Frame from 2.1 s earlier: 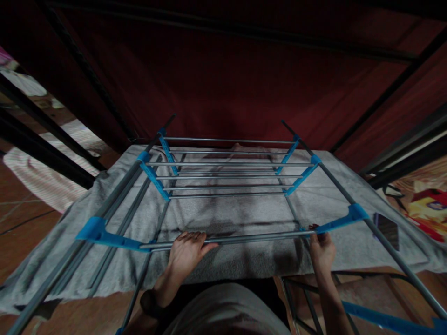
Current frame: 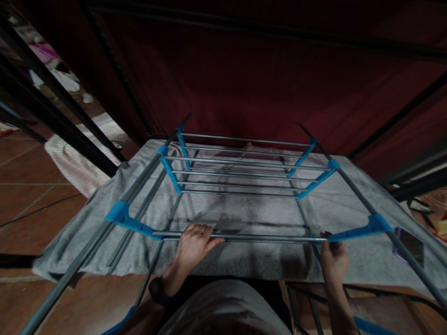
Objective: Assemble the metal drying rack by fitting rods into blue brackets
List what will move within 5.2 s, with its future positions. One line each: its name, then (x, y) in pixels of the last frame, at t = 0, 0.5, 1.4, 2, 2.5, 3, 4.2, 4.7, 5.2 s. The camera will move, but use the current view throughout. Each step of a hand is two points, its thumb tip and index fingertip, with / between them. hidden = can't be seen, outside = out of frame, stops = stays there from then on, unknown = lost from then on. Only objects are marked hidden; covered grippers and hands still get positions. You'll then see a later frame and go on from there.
left hand: (222, 239)/(211, 237) (222, 240)/(211, 237) (221, 240)/(211, 238) (221, 240)/(212, 235) (220, 240)/(209, 239) (218, 241)/(208, 239) (157, 234)/(156, 227) (158, 226)/(158, 225) (159, 218)/(155, 221)

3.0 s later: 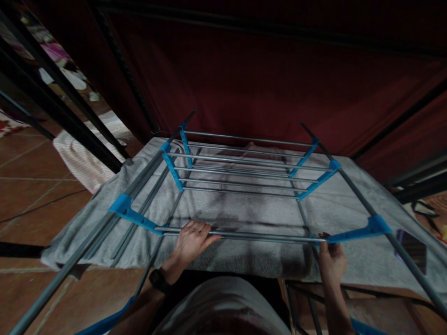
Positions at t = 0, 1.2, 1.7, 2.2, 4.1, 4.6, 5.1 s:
metal drying rack with blue brackets: (240, 191) (243, 191) (243, 190) (243, 188) (243, 178) stops
left hand: (218, 237)/(209, 235) (159, 229)/(158, 222) (161, 221)/(160, 220) (162, 213)/(158, 216) (174, 198)/(171, 201) stops

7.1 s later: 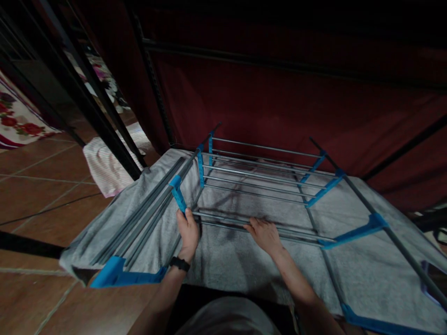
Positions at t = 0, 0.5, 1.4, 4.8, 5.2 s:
left hand: (188, 210)/(188, 209) (188, 212)/(189, 210) (193, 220)/(184, 209) unknown

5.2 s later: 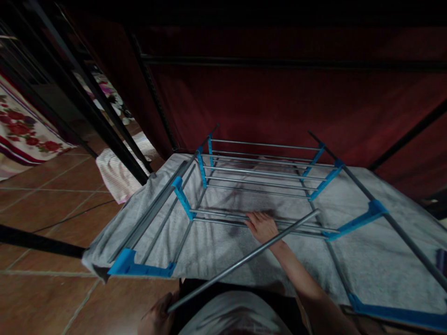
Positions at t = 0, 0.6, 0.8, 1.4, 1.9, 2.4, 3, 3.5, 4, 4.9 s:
gray metal rod: (241, 262) (240, 247) (251, 248) (254, 238) (251, 233) (250, 227) (250, 222) (256, 217) (259, 215) (263, 215)
left hand: (170, 305)/(178, 296) (186, 274)/(187, 270) (192, 272)/(195, 268) (210, 246)/(210, 248) (216, 237)/(214, 238) (216, 229)/(213, 230) (224, 226)/(220, 222) (229, 220)/(227, 215) (218, 216)/(218, 205) (191, 209)/(188, 202)
right hand: (246, 221)/(245, 218) (287, 228)/(285, 216) (312, 220)/(309, 215) (322, 220)/(322, 223) (325, 220)/(325, 221) (328, 219)/(328, 223) (323, 218)/(314, 219) (273, 224)/(265, 221) (262, 219)/(258, 214) (261, 218)/(258, 214)

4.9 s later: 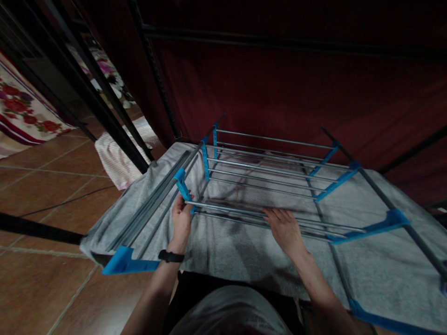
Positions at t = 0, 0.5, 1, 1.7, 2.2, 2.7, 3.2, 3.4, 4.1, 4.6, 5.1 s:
left hand: (193, 203)/(190, 196) (181, 197)/(188, 194) (170, 188)/(187, 194) (171, 185)/(185, 193) (173, 183)/(187, 194) (174, 183)/(186, 193) (174, 184)/(188, 193) (175, 184)/(188, 194) (175, 185)/(190, 193) (174, 187)/(191, 194) (191, 204)/(197, 204)
right hand: (266, 217)/(263, 212) (267, 217)/(263, 212) (268, 217)/(264, 212) (250, 215)/(244, 209) (251, 214)/(245, 206) (253, 211)/(248, 205) (252, 212)/(248, 205) (252, 212)/(249, 204) (252, 211)/(248, 206) (254, 214)/(247, 204) (253, 237)/(246, 225)

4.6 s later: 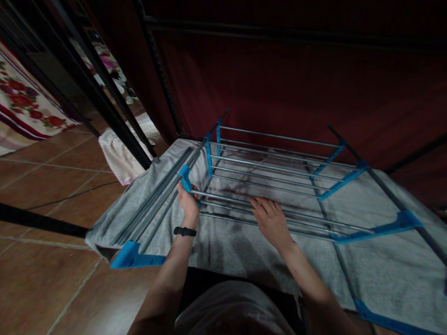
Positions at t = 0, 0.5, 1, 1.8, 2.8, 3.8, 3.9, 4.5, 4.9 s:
left hand: (177, 183)/(193, 190) (193, 201)/(199, 201) (199, 206)/(198, 200) stops
right hand: (256, 212)/(249, 202) (255, 235)/(248, 223) (255, 226)/(248, 221) stops

